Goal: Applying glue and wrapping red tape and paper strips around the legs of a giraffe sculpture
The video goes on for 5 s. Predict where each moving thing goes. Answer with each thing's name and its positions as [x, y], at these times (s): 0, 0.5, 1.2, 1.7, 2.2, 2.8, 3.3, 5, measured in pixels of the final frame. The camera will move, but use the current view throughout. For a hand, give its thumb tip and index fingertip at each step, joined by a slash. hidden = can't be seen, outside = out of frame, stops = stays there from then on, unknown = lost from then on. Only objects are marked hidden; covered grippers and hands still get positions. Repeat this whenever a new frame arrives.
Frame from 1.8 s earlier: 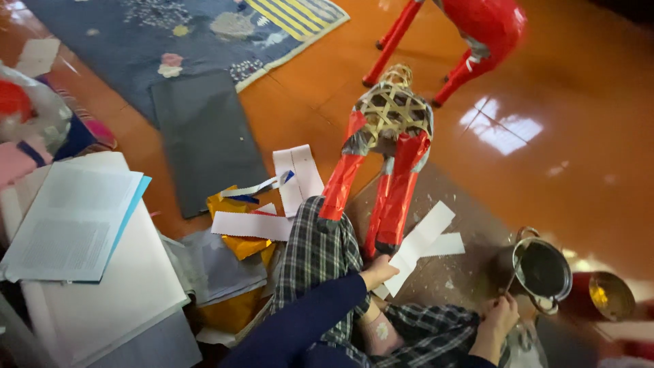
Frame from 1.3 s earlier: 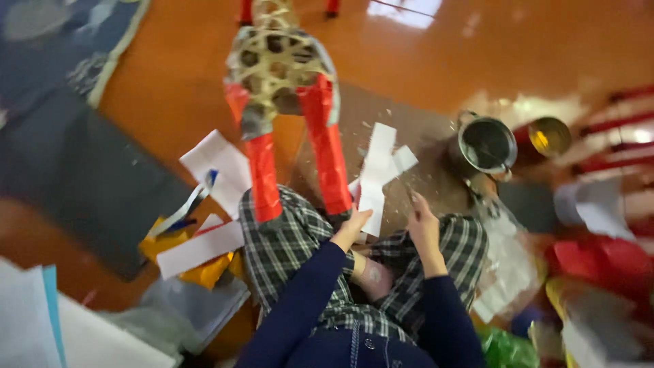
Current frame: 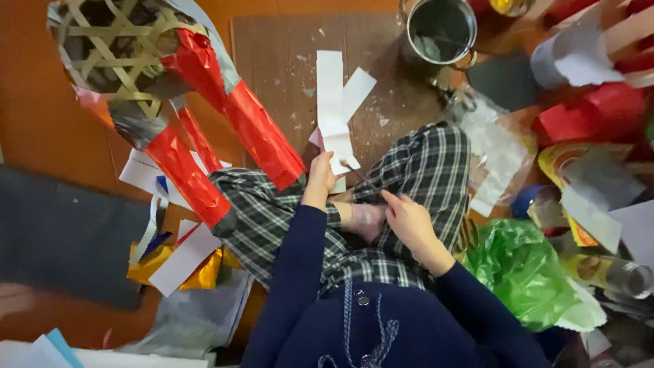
thin glue brush: [363, 179] [381, 178] [333, 91] [343, 89] [405, 42] [427, 57] stops
red paper strip with white back: [333, 118] [330, 112] [325, 133] [326, 131] [322, 129] [323, 128] [324, 123] [229, 244]
left hand: [336, 148]/[334, 149] [329, 146]/[328, 148] [329, 160]/[327, 162] [332, 158]/[326, 159] [321, 160]/[326, 158] [326, 160]/[329, 153] [326, 156]/[329, 151] [157, 254]/[152, 248]
right hand: [388, 208]/[382, 193] [394, 197]/[388, 185] [349, 123]/[342, 106] [356, 113]/[354, 109] [394, 65]/[390, 60] [402, 97]/[391, 94] [391, 96]/[381, 96] [342, 223]/[346, 225]

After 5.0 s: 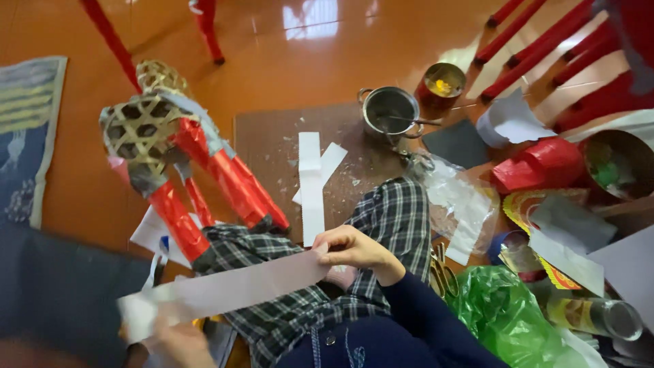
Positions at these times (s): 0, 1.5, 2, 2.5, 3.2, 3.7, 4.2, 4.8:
bamboo-frame animal sculpture with red legs: [166, 153] [166, 153] [169, 151] [169, 146] [171, 142] [175, 145] [186, 137] [182, 146]
red paper strip with white back: [230, 289] [199, 157] [182, 159] [175, 154] [155, 161] [160, 155] [170, 150] [163, 163]
left hand: [170, 306]/[167, 301] [142, 179]/[143, 180] [166, 170]/[164, 160] [167, 155]/[170, 167] [126, 164]/[126, 163] [114, 163]/[115, 162] [125, 156]/[128, 156] [133, 154]/[122, 149]
right hand: [318, 262]/[323, 265] [198, 137]/[202, 141] [193, 139]/[193, 138] [179, 145]/[188, 149] [135, 143]/[125, 140] [169, 167]/[150, 137] [170, 154]/[161, 127] [167, 147]/[157, 134]

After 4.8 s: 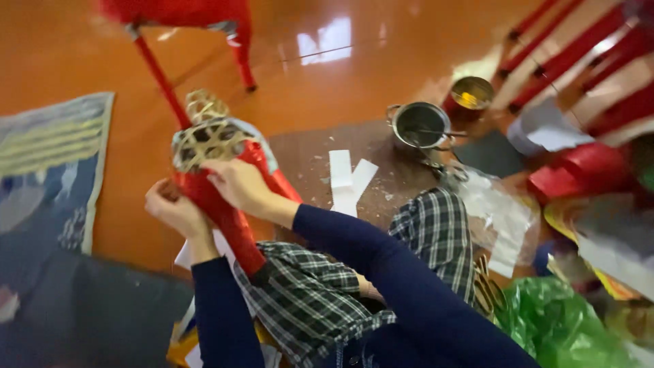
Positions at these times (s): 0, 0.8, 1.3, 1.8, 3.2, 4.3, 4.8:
bamboo-frame animal sculpture with red legs: [220, 174] [226, 180] [225, 179] [218, 177] [206, 163] stops
red paper strip with white back: [199, 190] [208, 194] [207, 194] [202, 195] [186, 179] stops
red paper strip with white back: [343, 189] [343, 189] [343, 189] [343, 189] [337, 207] [333, 205] [330, 206]
left hand: [178, 184]/[168, 180] [186, 166]/[193, 181] [186, 195]/[180, 183] [177, 199]/[153, 190] [345, 246]/[340, 239] [343, 251]/[327, 237] [341, 253]/[319, 236]
right hand: [209, 176]/[200, 165] [211, 175]/[207, 158] [210, 170]/[207, 153] [215, 170]/[208, 153] [360, 199]/[354, 193] [398, 167]/[392, 164] [399, 166]/[391, 165]

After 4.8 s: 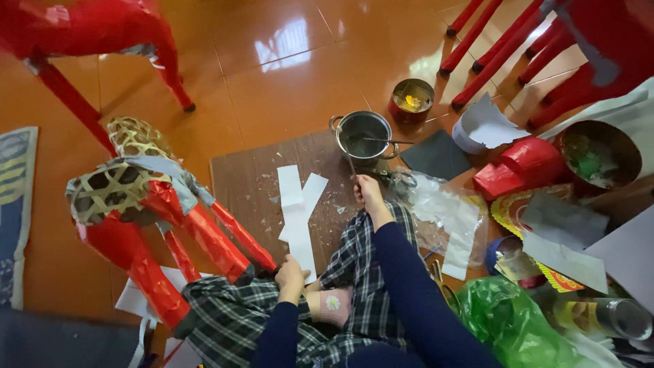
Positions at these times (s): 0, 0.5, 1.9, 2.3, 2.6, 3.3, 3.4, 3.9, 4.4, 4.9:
thin glue brush: [353, 168] [360, 148] [297, 195] [289, 181] [309, 247] [314, 263] [310, 272] [325, 265] [310, 220] [302, 211]
red paper strip with white back: [296, 222] [295, 220] [288, 215] [291, 212] [290, 210] [285, 210] [284, 211] [286, 211] [288, 225] [295, 243]
left hand: [310, 271]/[285, 256] [309, 264]/[288, 257] [307, 259]/[298, 243] [307, 253]/[305, 245] [303, 243]/[302, 241] [294, 233]/[293, 235] [293, 232]/[292, 234] [292, 236]/[291, 235] [299, 255]/[301, 251] [305, 277]/[308, 272]
right hand: [359, 176]/[351, 176] [360, 172]/[358, 172] [317, 207]/[311, 203] [308, 205]/[301, 194] [335, 265]/[324, 256] [342, 285]/[332, 276] [336, 291]/[326, 282] [347, 288]/[337, 277] [336, 245]/[327, 230] [323, 228]/[317, 221]

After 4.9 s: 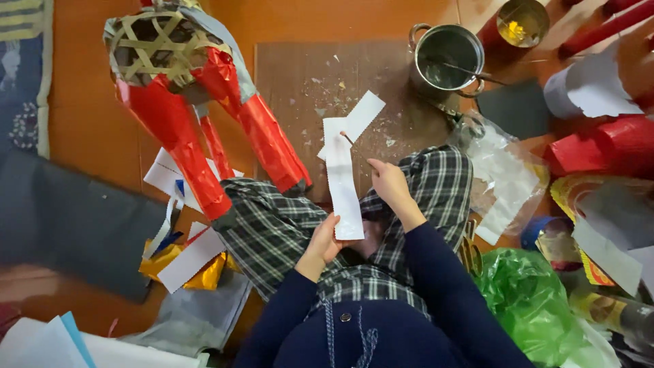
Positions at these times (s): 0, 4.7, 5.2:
red paper strip with white back: [341, 179] [358, 159] [359, 154]
left hand: [340, 214]/[342, 210] [271, 186]/[301, 189] [282, 184]/[320, 190]

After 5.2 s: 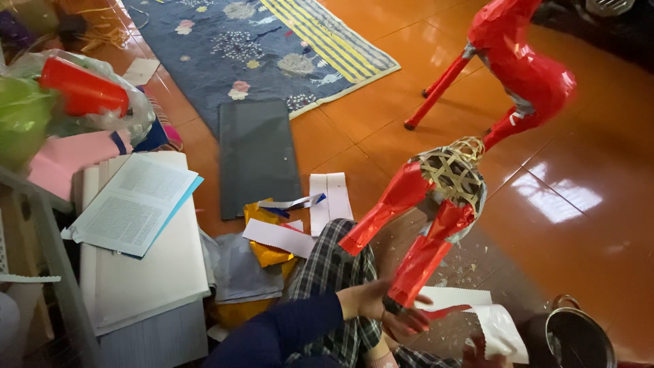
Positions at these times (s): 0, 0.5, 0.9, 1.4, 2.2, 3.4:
red paper strip with white back: [488, 319] [443, 313] [436, 304] [444, 305] [464, 265] [428, 218]
left hand: [411, 272]/[431, 306] [400, 312]/[405, 305] [410, 260]/[421, 272] [400, 249]/[415, 251] [437, 231]/[437, 243] [417, 214]/[425, 209]

